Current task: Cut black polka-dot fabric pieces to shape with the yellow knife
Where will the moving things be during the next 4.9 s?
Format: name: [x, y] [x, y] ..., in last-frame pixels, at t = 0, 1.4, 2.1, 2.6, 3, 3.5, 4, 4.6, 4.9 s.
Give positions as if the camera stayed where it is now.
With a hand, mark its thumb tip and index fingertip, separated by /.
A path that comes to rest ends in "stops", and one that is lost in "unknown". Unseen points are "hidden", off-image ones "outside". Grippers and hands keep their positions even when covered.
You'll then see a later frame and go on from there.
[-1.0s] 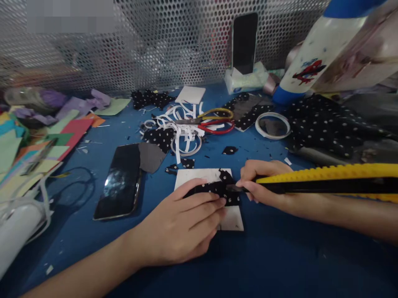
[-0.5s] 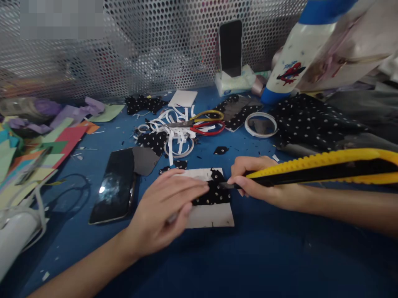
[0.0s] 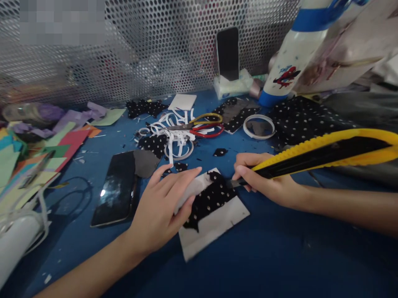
yellow and black utility knife: [317, 155] [301, 163] [298, 168] [299, 148] [304, 190] [314, 140] [311, 159] [313, 153] [308, 163]
white card with black polka-dot fabric: [208, 205] [230, 227] [229, 227] [229, 228] stops
left hand: [190, 195]/[202, 173] [222, 257]/[228, 215] [221, 256]/[227, 217] [217, 247]/[228, 217] [217, 246]/[228, 215] [219, 248]/[229, 216] [219, 246]/[229, 216] stops
right hand: [236, 167]/[238, 183] [242, 175]/[249, 191] [235, 181]/[252, 192] [238, 169]/[246, 188] [243, 194]/[262, 199] [241, 167]/[248, 186] [240, 182]/[257, 190] [241, 172]/[245, 185] [234, 185]/[242, 192]

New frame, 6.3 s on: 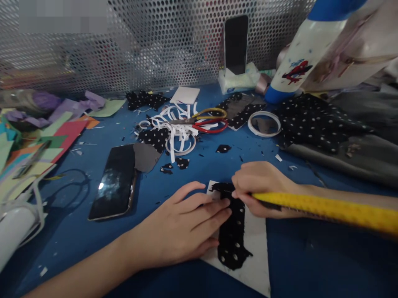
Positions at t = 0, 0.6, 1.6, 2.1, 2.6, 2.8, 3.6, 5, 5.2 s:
yellow and black utility knife: [317, 208] [324, 174] [320, 165] [304, 171] [292, 175] [297, 172] [292, 170] [241, 164] [223, 161]
right hand: [237, 195]/[253, 201] [237, 187]/[239, 192] [237, 183]/[241, 191] [235, 185]/[249, 193] [235, 187]/[241, 194] [235, 185]/[240, 192] [239, 184]/[243, 191] [203, 149]/[234, 172] [186, 149]/[222, 170]

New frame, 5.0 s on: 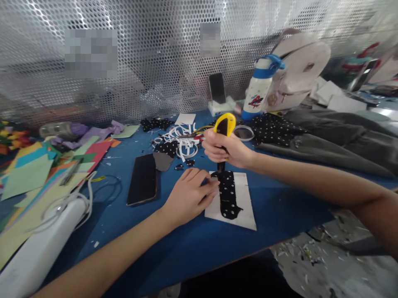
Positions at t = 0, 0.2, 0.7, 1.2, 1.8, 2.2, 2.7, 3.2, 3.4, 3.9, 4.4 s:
yellow and black utility knife: [223, 139] [216, 140] [200, 145] [202, 143] [199, 144] [195, 150] [193, 151] [202, 147] [201, 149] [209, 140] [194, 151]
right hand: [208, 132]/[222, 147] [202, 133]/[217, 148] [181, 142]/[203, 153] [182, 141]/[206, 152] [180, 145]/[204, 153] [172, 150]/[195, 155] [173, 149]/[196, 156] [185, 149]/[204, 157] [186, 154]/[204, 158] [191, 143]/[214, 153] [174, 159]/[199, 159]

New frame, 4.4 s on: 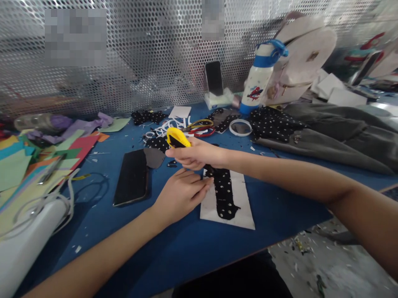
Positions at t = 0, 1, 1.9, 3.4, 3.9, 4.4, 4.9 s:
yellow and black utility knife: [185, 147] [191, 141] [185, 145] [208, 134] [217, 131] [214, 135] [215, 142]
right hand: [162, 156]/[192, 156] [169, 149]/[198, 151] [166, 158]/[193, 156] [191, 133]/[210, 146] [220, 125]/[219, 154] [214, 141]/[221, 153] [217, 180]/[228, 163]

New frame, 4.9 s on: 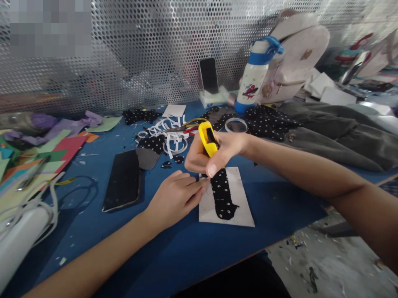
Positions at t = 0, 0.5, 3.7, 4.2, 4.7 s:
yellow and black utility knife: [210, 142] [208, 161] [224, 157] stops
left hand: [205, 189]/[209, 183] [203, 188]/[202, 190] [207, 187]/[211, 183] stops
right hand: [212, 184]/[224, 165] [210, 215]/[223, 177] unknown

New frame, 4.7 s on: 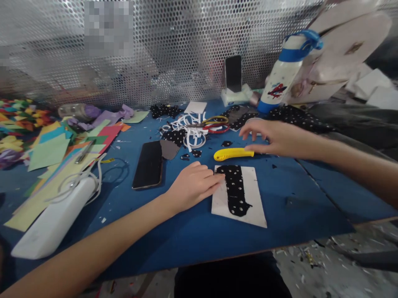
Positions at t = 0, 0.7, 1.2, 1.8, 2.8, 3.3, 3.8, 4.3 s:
yellow and black utility knife: [241, 153] [244, 143] [245, 141] [246, 141] [244, 132] [243, 134] [242, 136] [242, 138]
white card with black polka-dot fabric: [237, 191] [231, 198] [231, 198] [232, 189] [218, 192] [213, 189] [216, 191] [221, 192]
left hand: [221, 183]/[224, 177] [219, 185]/[222, 181] [217, 185]/[219, 183] [222, 176]/[226, 163] [242, 228]/[242, 232] [228, 208]/[240, 207] [227, 209]/[232, 194] [220, 202]/[222, 194]
right hand: [243, 150]/[240, 139] [231, 137]/[239, 153] [234, 144]/[235, 143] [234, 143]/[236, 143] [238, 134]/[234, 136] [237, 134]/[232, 138] [236, 138]/[232, 141] [239, 140]/[233, 144]

